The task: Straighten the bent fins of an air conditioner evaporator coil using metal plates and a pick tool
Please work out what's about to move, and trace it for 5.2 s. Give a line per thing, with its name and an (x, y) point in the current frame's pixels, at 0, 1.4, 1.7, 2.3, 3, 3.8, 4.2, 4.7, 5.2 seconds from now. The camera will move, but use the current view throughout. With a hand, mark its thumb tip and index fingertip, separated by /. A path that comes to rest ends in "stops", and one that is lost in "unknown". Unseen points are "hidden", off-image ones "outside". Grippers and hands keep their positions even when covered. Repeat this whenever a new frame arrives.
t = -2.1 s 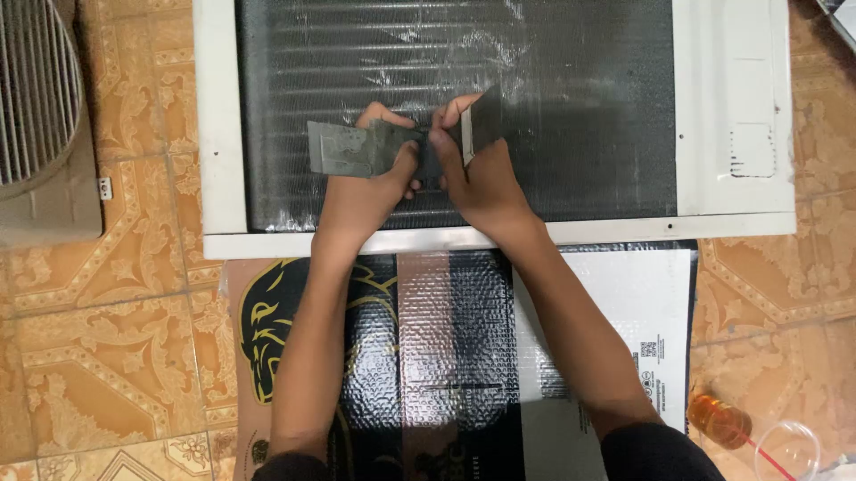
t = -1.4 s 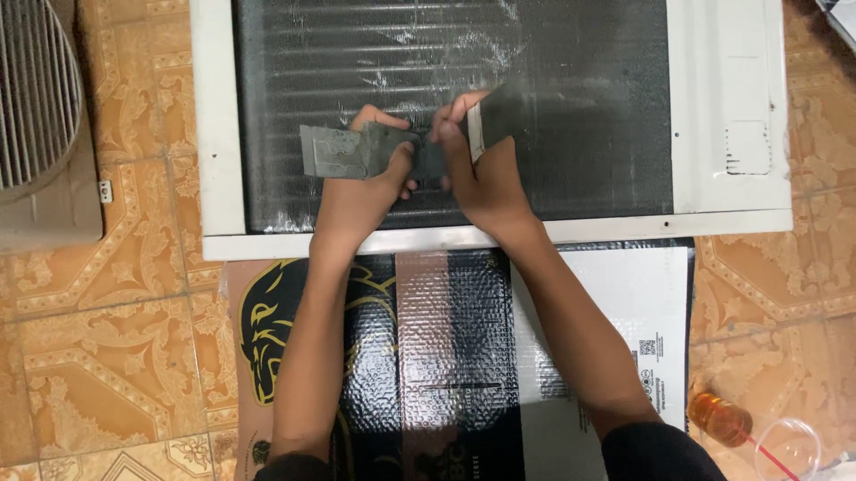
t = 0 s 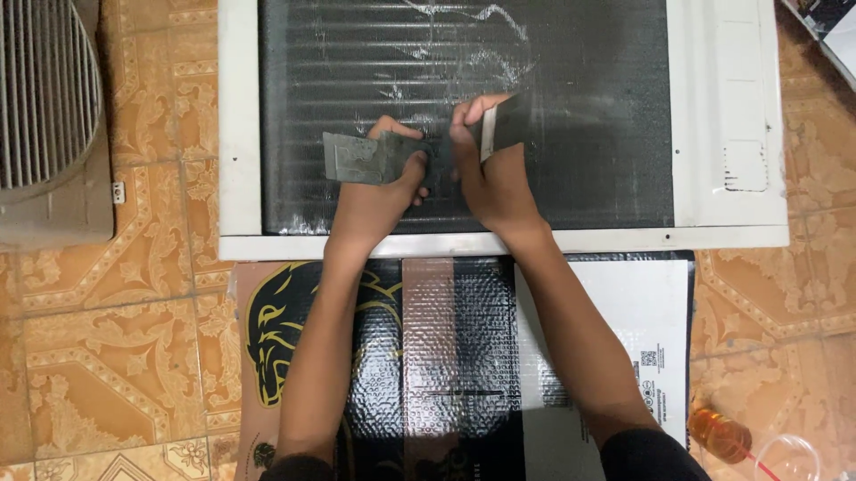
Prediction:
light gray bent metal plate: (379, 158) (383, 162) (389, 182) (391, 201) (363, 173) (374, 174) stops
dark metal plate with pale bend: (491, 132) (465, 155) (460, 168) (469, 193) (499, 149) (479, 161) (475, 168) (478, 165) (489, 159)
left hand: (421, 153)/(426, 138) (418, 162)/(425, 149) (419, 172)/(426, 160) (430, 204)/(432, 188) (405, 155)/(410, 142) (415, 158)/(419, 147) stops
right hand: (457, 126)/(463, 121) (430, 164)/(439, 156) (424, 183)/(444, 178) (421, 233)/(455, 208) (466, 138)/(475, 130) (440, 158)/(453, 144) (433, 164)/(448, 153) (434, 165)/(457, 155) (452, 151)/(467, 148)

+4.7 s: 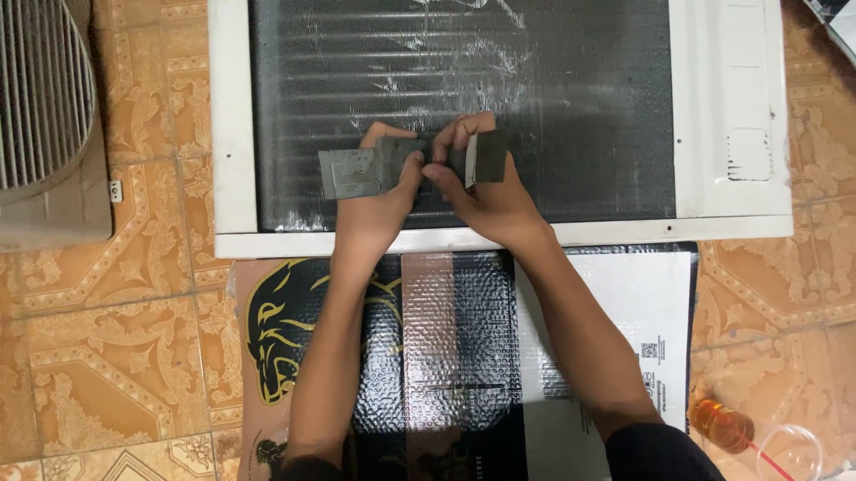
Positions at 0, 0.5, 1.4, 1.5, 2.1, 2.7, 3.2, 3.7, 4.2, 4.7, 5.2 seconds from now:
light gray bent metal plate: (376, 168) (371, 172) (370, 172) (368, 173) (363, 173) (359, 173) (349, 173) (337, 172) stops
dark metal plate with pale bend: (473, 159) (485, 153) (477, 158) (487, 156) (477, 154) (471, 157) (467, 153) (501, 138) (471, 150) (463, 150) (448, 149)
left hand: (410, 151)/(417, 139) (409, 153)/(413, 141) (409, 154)/(414, 142) (409, 154)/(414, 142) (403, 151)/(407, 141) (399, 148)/(404, 138) (387, 147)/(392, 135) (377, 144)/(371, 136) (380, 143)/(377, 135) stops
right hand: (429, 160)/(452, 150) (448, 146)/(462, 142) (438, 158)/(448, 157) (451, 145)/(463, 150) (446, 143)/(455, 143) (438, 151)/(450, 151) (436, 141)/(449, 145) (465, 123)/(485, 122) (438, 147)/(451, 137) (426, 147)/(447, 137) (411, 152)/(423, 144)

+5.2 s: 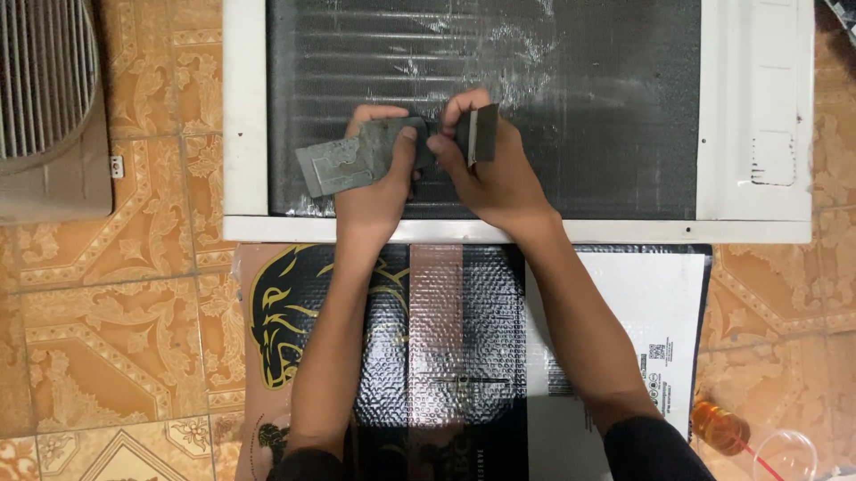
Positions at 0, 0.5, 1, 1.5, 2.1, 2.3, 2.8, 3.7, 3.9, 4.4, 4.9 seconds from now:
dark metal plate with pale bend: (475, 136) (473, 133) (474, 145) (507, 133) (491, 141) (482, 149) (481, 137) (478, 118) (478, 118) (465, 130) (493, 120)
left hand: (408, 127)/(404, 118) (413, 129)/(412, 121) (407, 132)/(412, 120) (418, 133)/(417, 127) stops
right hand: (436, 137)/(449, 129) (434, 137)/(436, 114) (428, 172)/(435, 145) (467, 122)/(482, 122) (454, 133)/(470, 130) (446, 141)/(464, 138) (437, 140)/(453, 129) (428, 138)/(443, 89) (430, 137)/(442, 90) (414, 156)/(423, 85) (448, 160)/(492, 27)

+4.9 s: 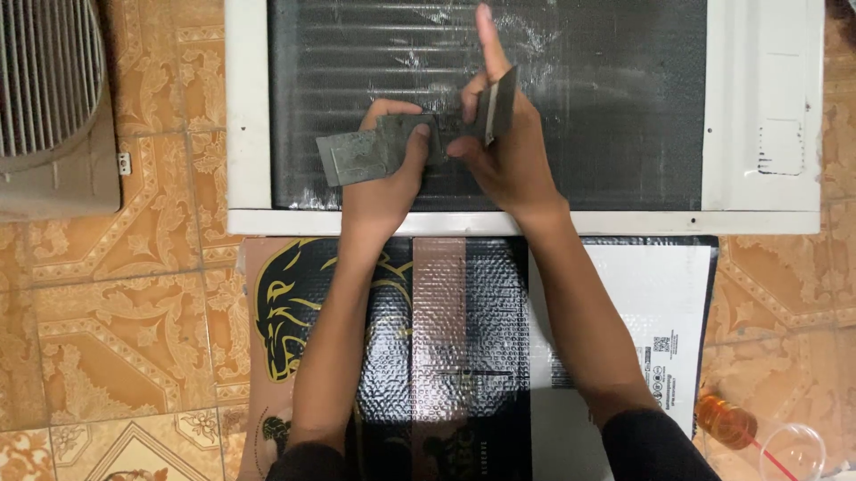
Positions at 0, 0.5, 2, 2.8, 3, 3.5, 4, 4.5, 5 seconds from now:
light gray bent metal plate: (377, 150) (377, 149) (439, 144) (445, 145) (447, 145) (459, 142) (456, 142) (460, 139) (461, 129)
dark metal plate with pale bend: (494, 111) (464, 118) (592, 128) (587, 133) (586, 134) (579, 131) (578, 131) stops
left hand: (420, 125)/(418, 119) (422, 123)/(420, 116) (485, 128)/(486, 115) (493, 130)/(491, 122) (493, 132)/(494, 125) (498, 128)/(501, 118) (496, 126)/(499, 117) (498, 122)/(498, 116) (496, 114)/(501, 111)
right hand: (449, 152)/(493, 17) (418, 145)/(443, 40) (549, 123)/(556, 114) (553, 128)/(557, 118) (553, 128)/(558, 117) (544, 125)/(550, 118) (542, 125)/(549, 115) stops

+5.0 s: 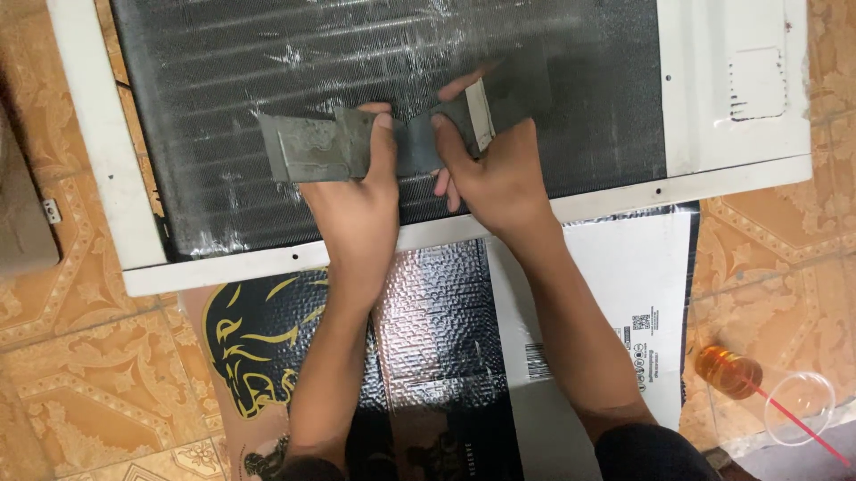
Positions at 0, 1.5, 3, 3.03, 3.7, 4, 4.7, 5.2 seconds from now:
light gray bent metal plate: (337, 144) (331, 109) (317, 140) (314, 141) (318, 143) (302, 150) (318, 145) (323, 147)
dark metal plate with pale bend: (480, 114) (474, 76) (479, 99) stops
left hand: (376, 118)/(384, 111) (372, 88)/(380, 90) (369, 107)/(373, 103) (365, 107)/(370, 101) (368, 109)/(372, 101) (350, 105)/(352, 97) (368, 110)/(372, 102) (370, 112)/(374, 100)
right hand: (436, 117)/(443, 101) (429, 76)/(429, 62) (436, 86)/(452, 76) (441, 83)/(453, 73) (433, 91)/(441, 80) stops

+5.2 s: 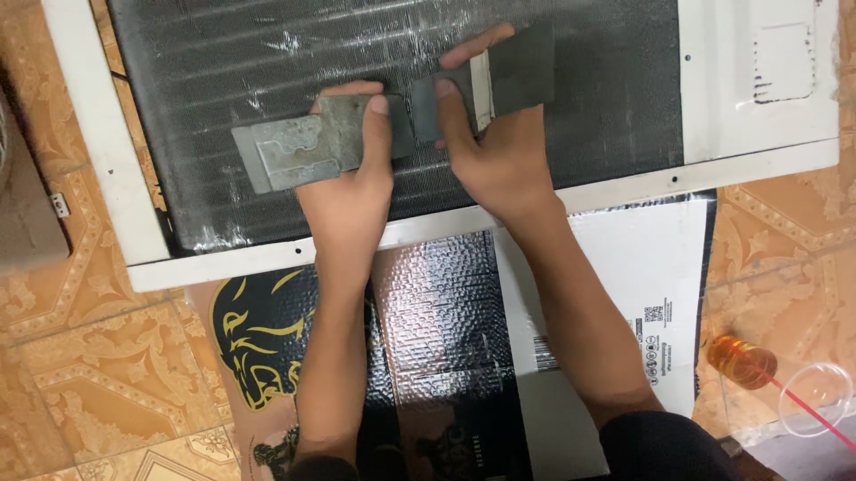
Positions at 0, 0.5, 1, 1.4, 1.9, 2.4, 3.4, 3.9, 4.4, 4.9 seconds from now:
light gray bent metal plate: (322, 140) (328, 134) (325, 130) (327, 137) (326, 137) (362, 181) (370, 170) (374, 173) (382, 174) (392, 169)
dark metal plate with pale bend: (481, 90) (478, 91) (479, 91) (482, 89) (479, 91) (546, 110) (529, 114) (527, 120) (524, 123) (520, 128)
left hand: (371, 103)/(375, 90) (378, 97)/(383, 89) (372, 93)/(381, 90) (372, 99)/(381, 92) (371, 100)/(379, 93) (413, 137)/(414, 124) (417, 129)/(420, 119) (417, 129)/(424, 124) (424, 131)/(427, 127) (434, 128)/(441, 123)
right hand: (444, 79)/(448, 65) (440, 83)/(448, 69) (441, 86)/(449, 71) (443, 81)/(451, 67) (443, 81)/(448, 69) (502, 103)/(509, 92) (482, 117)/(492, 98) (493, 118)/(491, 105) stops

